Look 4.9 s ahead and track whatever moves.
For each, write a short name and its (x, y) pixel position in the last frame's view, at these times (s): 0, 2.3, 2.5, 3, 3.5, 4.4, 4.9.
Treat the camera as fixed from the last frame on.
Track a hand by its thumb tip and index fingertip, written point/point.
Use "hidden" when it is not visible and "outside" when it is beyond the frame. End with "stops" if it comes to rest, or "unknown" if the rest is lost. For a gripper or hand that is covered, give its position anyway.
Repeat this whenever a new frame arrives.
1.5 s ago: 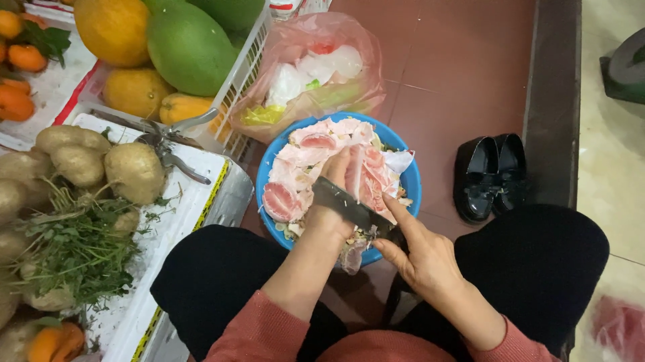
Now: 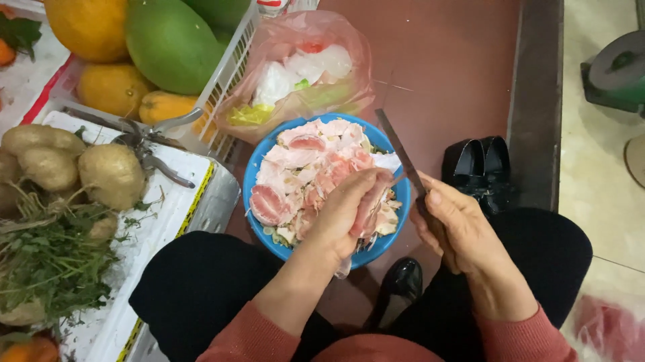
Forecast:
knife with dark blade and wooden handle: (415, 184) hidden hidden (437, 209) (416, 189) hidden hidden
pink pomelo segment: (371, 204) hidden (405, 227) (394, 229) (376, 247) (349, 202) (359, 205)
right hand: (432, 190)/(412, 164) (456, 205)/(444, 184) (445, 227)/(426, 208) (464, 204)/(441, 194) (422, 189)/(414, 179) (360, 208)/(362, 194) (369, 206)/(368, 202)

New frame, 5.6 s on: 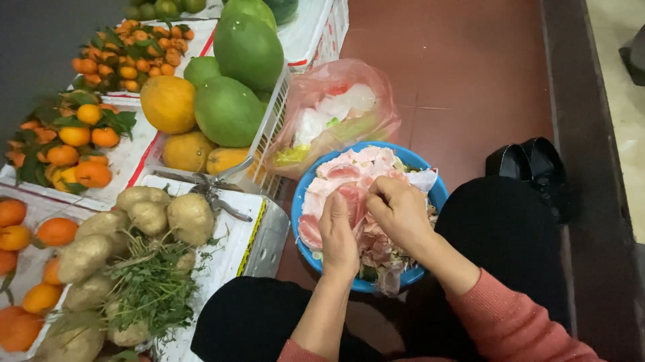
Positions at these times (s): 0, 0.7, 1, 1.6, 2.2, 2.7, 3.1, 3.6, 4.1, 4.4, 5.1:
pink pomelo segment: (352, 204) (350, 179) (337, 173) (342, 169) (346, 181) (348, 172) (367, 170) (370, 168) (371, 169) (373, 174) (375, 177)
left hand: (334, 196)/(349, 186) (345, 173)/(334, 148) (307, 159)/(326, 146) (327, 150)/(337, 147) (330, 155)/(345, 159) (349, 165)/(333, 155) (366, 173)/(354, 154) (373, 178)/(357, 161) (373, 176)/(359, 162) (365, 172)/(359, 157) (380, 184)/(375, 169)
right hand: (369, 199)/(370, 204) (362, 207)/(359, 204) (365, 197)/(368, 195) (366, 180)/(369, 178) (393, 191)/(389, 171) (375, 177)/(372, 146) (390, 162)/(392, 148) (392, 156)/(390, 150) (395, 156)/(391, 153) (397, 164)/(393, 161) (388, 168)/(386, 164)

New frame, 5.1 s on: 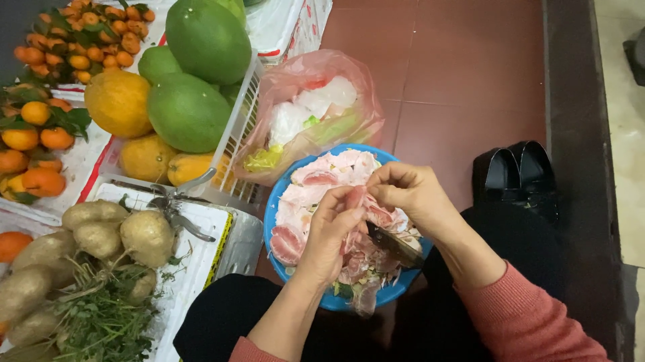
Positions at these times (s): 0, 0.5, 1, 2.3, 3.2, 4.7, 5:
pink pomelo segment: (357, 203) (355, 204) (351, 209) (327, 195) (337, 201) (304, 195) (328, 189)
left hand: (363, 214)/(357, 193) (361, 202)/(362, 179) (339, 195)/(354, 178) (310, 181)/(314, 167) (334, 184)/(339, 178) (288, 172)/(299, 162) (306, 178)/(322, 167)
right hand: (372, 194)/(369, 187) (365, 205)/(362, 201) (370, 201)/(366, 197) (344, 220)/(349, 218) (371, 182)/(373, 175) (360, 226)/(360, 209) (342, 212)/(348, 180)

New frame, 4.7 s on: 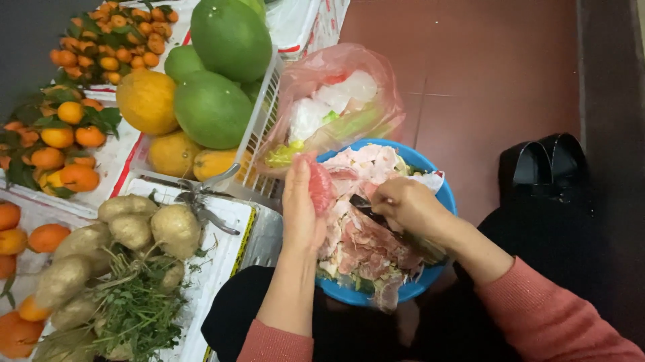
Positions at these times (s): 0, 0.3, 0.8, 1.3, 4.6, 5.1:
pink pomelo segment: (317, 185) (342, 179) (352, 181) (361, 189) hidden hidden
left hand: (301, 161)/(313, 151) (320, 168)/(335, 156) (343, 175)/(348, 168) (357, 178)/(355, 171) unknown
right hand: (374, 217)/(374, 200) (356, 203)/(362, 170) (360, 198)/(360, 178) (371, 188)/(373, 182) unknown

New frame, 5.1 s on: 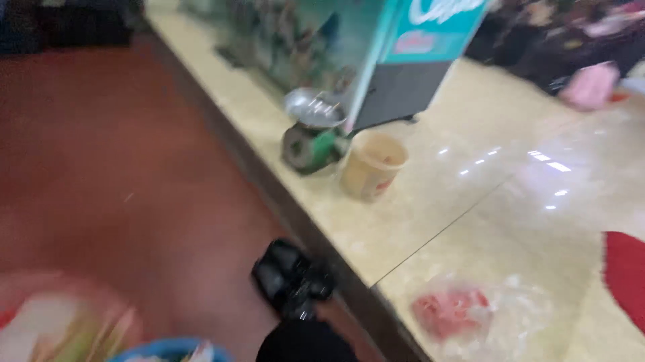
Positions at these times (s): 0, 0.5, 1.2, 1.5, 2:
left hand: (166, 335)/(174, 314) outside outside outside outside

